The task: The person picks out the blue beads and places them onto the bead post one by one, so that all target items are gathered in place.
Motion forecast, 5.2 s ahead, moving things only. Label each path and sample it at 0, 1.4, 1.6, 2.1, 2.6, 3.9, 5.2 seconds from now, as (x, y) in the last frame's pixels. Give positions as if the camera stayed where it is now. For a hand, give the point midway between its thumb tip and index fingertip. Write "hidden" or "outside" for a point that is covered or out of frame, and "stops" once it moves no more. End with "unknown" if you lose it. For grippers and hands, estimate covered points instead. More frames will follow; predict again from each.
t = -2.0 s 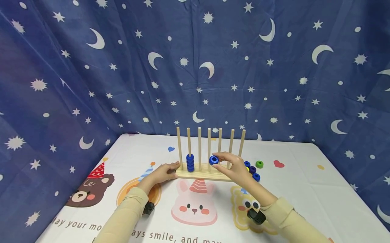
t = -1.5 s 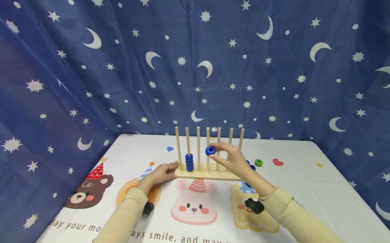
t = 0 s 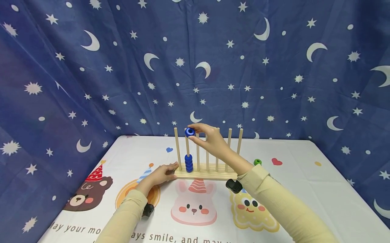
blue bead: (190, 132) (186, 127) (187, 127) (188, 154) stops
right hand: (188, 132) (184, 128) (185, 127) (185, 129) (184, 130) (187, 130) (210, 136)

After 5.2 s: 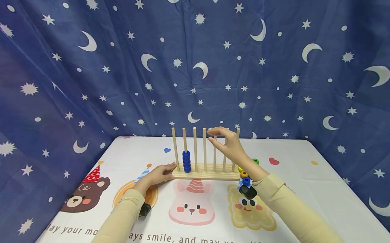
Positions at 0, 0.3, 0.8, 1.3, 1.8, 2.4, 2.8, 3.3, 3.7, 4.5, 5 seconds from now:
right hand: (208, 136) (214, 140) (226, 148) (238, 152) (247, 158) (251, 165) (251, 170) (252, 175) stops

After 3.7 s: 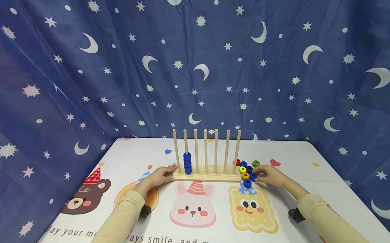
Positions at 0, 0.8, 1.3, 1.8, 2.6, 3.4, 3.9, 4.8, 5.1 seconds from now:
blue bead: (253, 176) (253, 176) (253, 176) (253, 176) (254, 178) (253, 176) (249, 176) (235, 175) (231, 174)
right hand: (252, 178) (252, 178) (252, 178) (251, 178) (252, 179) (251, 176) (247, 176) (233, 175) (229, 173)

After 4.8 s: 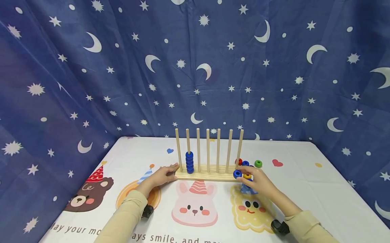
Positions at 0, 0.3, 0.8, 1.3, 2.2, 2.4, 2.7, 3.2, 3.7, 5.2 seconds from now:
blue bead: (238, 174) (233, 173) (226, 170) (219, 164) (202, 149) (199, 145) (195, 136) (191, 128) (188, 127) (188, 150)
right hand: (235, 175) (232, 173) (224, 170) (218, 164) (200, 149) (198, 145) (194, 136) (190, 128) (186, 128) (185, 131)

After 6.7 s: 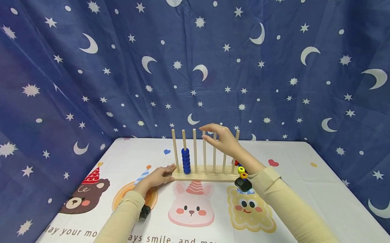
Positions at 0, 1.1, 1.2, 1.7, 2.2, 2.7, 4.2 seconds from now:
right hand: (201, 133) (230, 152) (232, 154) (243, 165) (249, 177) (249, 181) (244, 185)

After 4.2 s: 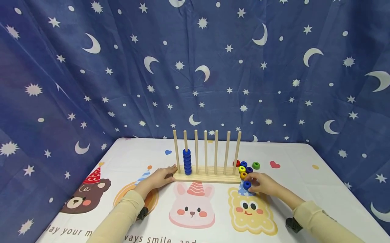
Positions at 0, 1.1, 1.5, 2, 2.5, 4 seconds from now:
blue bead: (247, 185) (249, 184) (246, 184) (241, 182) (232, 177) (205, 168)
right hand: (245, 187) (246, 186) (244, 185) (238, 183) (230, 178) (203, 168)

